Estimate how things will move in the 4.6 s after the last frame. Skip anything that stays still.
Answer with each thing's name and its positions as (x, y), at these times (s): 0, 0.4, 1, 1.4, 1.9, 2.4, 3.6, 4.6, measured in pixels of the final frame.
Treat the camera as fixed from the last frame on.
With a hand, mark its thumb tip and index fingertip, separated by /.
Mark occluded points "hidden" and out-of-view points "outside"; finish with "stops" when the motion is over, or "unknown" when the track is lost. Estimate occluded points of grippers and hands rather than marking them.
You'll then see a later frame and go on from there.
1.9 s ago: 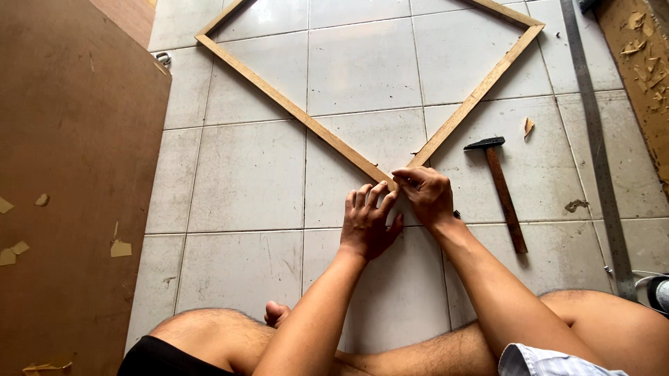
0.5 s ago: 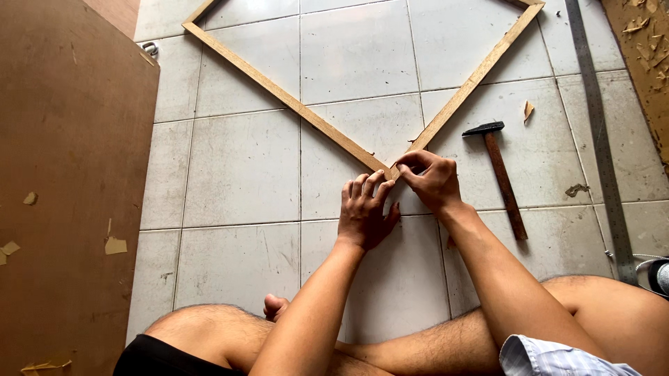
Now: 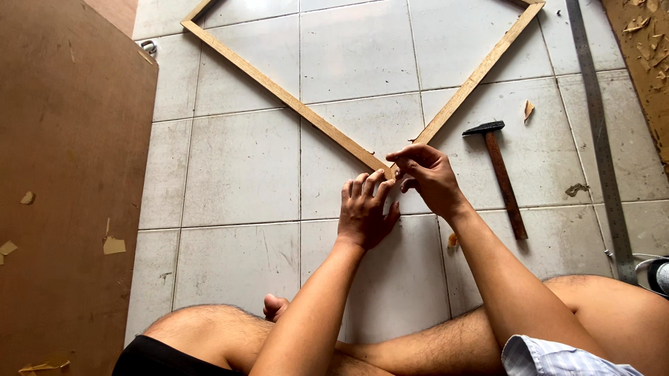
rectangular wooden frame: (366, 42) (366, 42) (364, 43) (365, 43) (365, 44) (359, 40) (351, 41) (349, 41)
hammer with wooden handle: (502, 174) (502, 174) (502, 174) (502, 174) (502, 174) (501, 172) (419, 205) (412, 225)
right hand: (398, 159)/(397, 154) (405, 152)/(403, 144) (398, 166)/(387, 162) (397, 170)/(390, 143) (396, 172)/(391, 146) (474, 175)/(506, 162) (412, 201)/(404, 165) (407, 216)/(396, 182)

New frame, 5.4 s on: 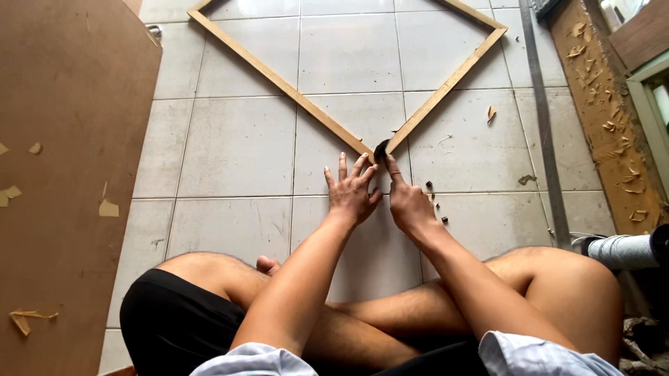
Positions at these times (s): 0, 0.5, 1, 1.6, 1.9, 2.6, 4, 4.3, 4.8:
rectangular wooden frame: (349, 42) (348, 41) (349, 34) (342, 27) (349, 24) (335, 49) (365, 25) (359, 31) (360, 32)
hammer with wooden handle: (397, 182) (395, 180) (474, 155) (483, 152) stops
left hand: (376, 194)/(376, 170) (376, 190)/(376, 168) (352, 174)/(350, 148) (295, 143)/(281, 136) (281, 138)/(267, 131) (336, 154)/(322, 147) (367, 179)/(366, 155) stops
right hand: (395, 187)/(387, 156) (394, 183)/(383, 154) (467, 163)/(468, 138) (338, 157)/(331, 141) (420, 117)/(406, 112) (454, 110)/(459, 92) (387, 149)/(383, 145) (381, 155)/(376, 153) (378, 158)/(375, 154)

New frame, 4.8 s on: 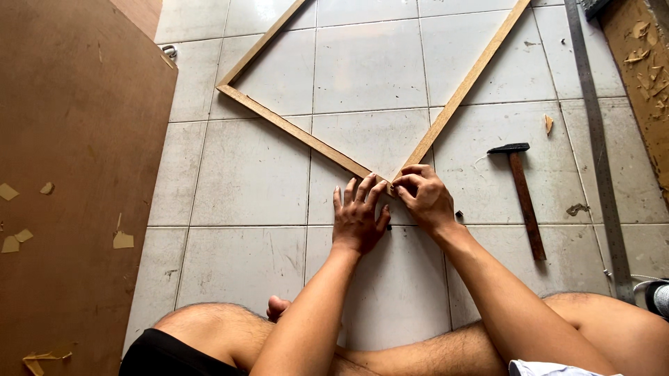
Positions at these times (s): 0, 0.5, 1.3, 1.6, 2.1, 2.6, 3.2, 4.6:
rectangular wooden frame: (376, 56) (378, 57) (383, 55) (379, 59) (378, 59) (378, 60) (378, 60) (303, 57)
hammer with wooden handle: (524, 195) (524, 195) (426, 235) (422, 224) (419, 227) (418, 234) (420, 228) (524, 218)
small dark metal fastener: (392, 186) (393, 189) (392, 198) (392, 203) (392, 203) (392, 203) (392, 203) hidden
left hand: (385, 210)/(385, 184) (387, 211)/(386, 185) (382, 223)/(381, 189) (385, 226)/(381, 188) (383, 227)/(380, 189) (382, 227)/(380, 189) (384, 227)/(381, 190) (315, 186)/(285, 182)
right hand: (398, 189)/(395, 185) (403, 184)/(401, 176) (421, 229)/(416, 194) (412, 221)/(409, 187) (413, 215)/(409, 179) (412, 230)/(402, 195) (415, 221)/(408, 183) (482, 135)/(493, 111)

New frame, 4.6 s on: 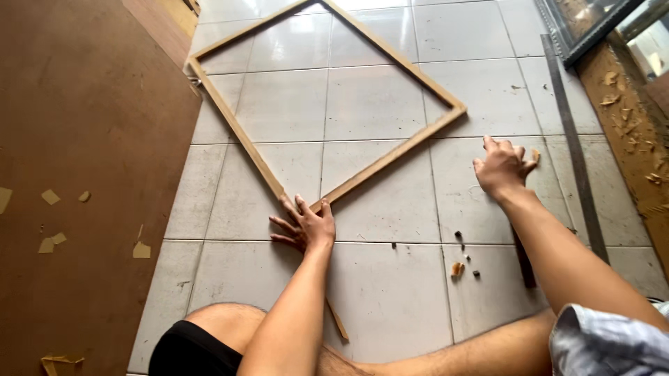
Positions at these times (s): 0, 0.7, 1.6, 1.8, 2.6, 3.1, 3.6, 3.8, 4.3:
rectangular wooden frame: (322, 89) (354, 93) (361, 86) (361, 87) (357, 90) (352, 92) stops
hammer with wooden handle: (520, 245) (520, 245) (520, 245) (520, 245) (519, 224) (438, 265) (433, 239) (425, 252) (424, 249)
small dark metal fastener: (462, 247) (453, 234) (398, 205) stops
left hand: (325, 203)/(297, 198) (402, 232)/(398, 208) (393, 231)/(390, 200) (394, 231)/(391, 200) (391, 232)/(388, 204) (393, 241)/(386, 208) stops
right hand: (477, 161)/(487, 141) (451, 245)/(456, 243) (404, 205)/(402, 182) (405, 206)/(407, 178) (495, 223)/(523, 212) (426, 253)/(415, 220) (420, 231)/(417, 196) (415, 241)/(404, 214) (413, 240)/(410, 235)

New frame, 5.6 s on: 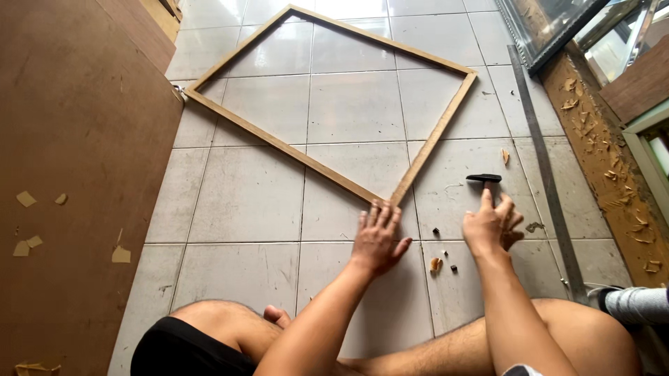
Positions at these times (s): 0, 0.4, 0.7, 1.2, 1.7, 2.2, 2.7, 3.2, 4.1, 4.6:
rectangular wooden frame: (337, 92) (342, 96) (332, 98) (334, 87) (347, 90) (353, 87) (352, 91) (340, 111) (333, 128) (328, 123)
left hand: (412, 241)/(398, 209) (324, 194)/(326, 186) (319, 190)/(310, 178) (378, 195)/(355, 171) (364, 224)/(353, 196) (366, 220)/(354, 198) (372, 226)/(360, 206) (344, 222)/(337, 209) (284, 182)/(265, 174) (281, 193)/(250, 174)
right hand: (471, 216)/(486, 193) (360, 199)/(360, 184) (385, 187)/(377, 178) (431, 192)/(438, 170) (418, 214)/(415, 203) (385, 220)/(388, 223) (396, 228)/(393, 216) (399, 234)/(402, 209) (449, 218)/(469, 190) (426, 223)/(430, 199)

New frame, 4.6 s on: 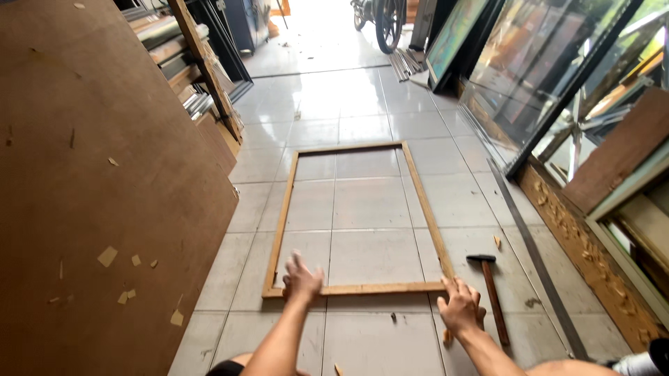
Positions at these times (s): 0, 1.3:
left hand: (319, 266)/(294, 251) (344, 306)/(337, 283)
right hand: (441, 298)/(443, 276) (460, 304)/(481, 286)

